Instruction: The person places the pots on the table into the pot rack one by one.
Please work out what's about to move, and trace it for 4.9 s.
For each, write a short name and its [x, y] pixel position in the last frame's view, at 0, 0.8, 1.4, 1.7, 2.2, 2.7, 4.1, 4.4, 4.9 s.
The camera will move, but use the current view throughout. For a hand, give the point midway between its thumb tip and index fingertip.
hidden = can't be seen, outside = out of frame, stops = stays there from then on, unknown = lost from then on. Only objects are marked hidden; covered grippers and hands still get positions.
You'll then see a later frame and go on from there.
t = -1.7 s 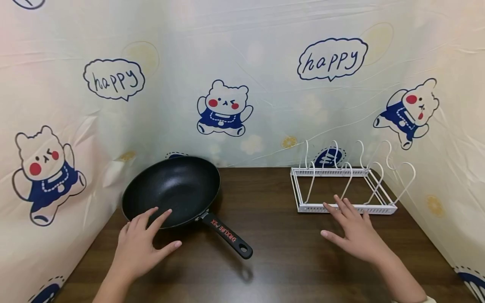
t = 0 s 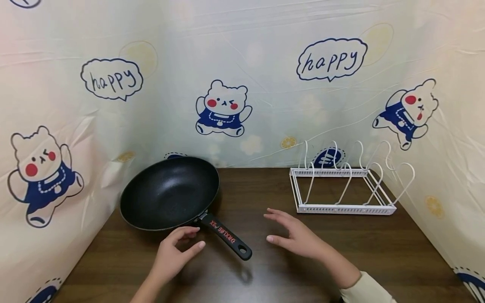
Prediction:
black wok with long handle: [172, 194] [172, 194] [173, 195] [173, 187] [182, 173] [193, 169] [226, 156] [231, 155] [238, 149]
left hand: [194, 237] [203, 225] [201, 225] [202, 223] [212, 220] [224, 221] [236, 226] [242, 224] [250, 219]
right hand: [259, 228] [232, 240] [224, 249] [225, 252] [230, 255] [237, 259] [242, 261] [246, 261] [252, 256]

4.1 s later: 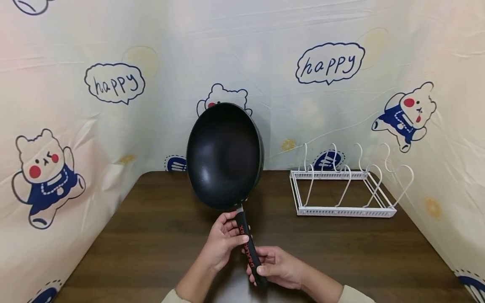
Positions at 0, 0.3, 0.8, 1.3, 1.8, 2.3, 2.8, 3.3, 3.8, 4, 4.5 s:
black wok with long handle: [226, 158] [231, 157] [238, 151] [233, 153] [246, 140] [268, 127] [293, 125] [311, 133] [326, 148] [326, 153] [325, 161]
left hand: [236, 227] [241, 226] [249, 221] [259, 216] [272, 207] [291, 202] [308, 203] [312, 210] [313, 221] [314, 224] [314, 230]
right hand: [242, 262] [246, 263] [252, 257] [263, 253] [275, 246] [290, 239] [304, 240] [304, 243] [302, 253] [305, 256] [307, 261]

